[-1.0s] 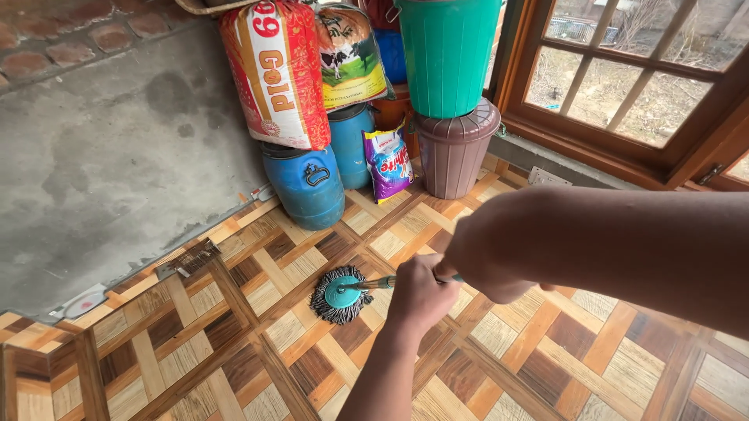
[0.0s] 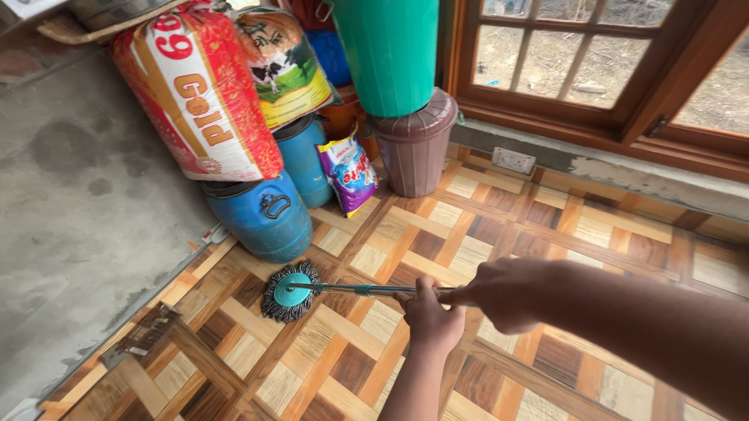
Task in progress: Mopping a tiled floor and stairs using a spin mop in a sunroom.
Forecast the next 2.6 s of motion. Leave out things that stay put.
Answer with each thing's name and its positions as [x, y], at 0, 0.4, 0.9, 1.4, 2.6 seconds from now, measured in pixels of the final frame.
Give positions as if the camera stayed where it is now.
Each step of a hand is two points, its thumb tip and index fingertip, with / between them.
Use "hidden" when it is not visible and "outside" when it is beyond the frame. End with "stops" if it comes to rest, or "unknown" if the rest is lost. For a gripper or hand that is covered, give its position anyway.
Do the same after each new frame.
teal spin mop: [334, 289] [509, 306] [504, 267] [486, 255] [415, 248]
left hand: [454, 297]/[440, 288] [676, 322]/[643, 304] [454, 336]/[446, 314] [343, 332]/[342, 317] unknown
right hand: [506, 299]/[436, 297] outside/[661, 313] [679, 342]/[609, 309] [626, 336]/[557, 289] [548, 300]/[488, 266]

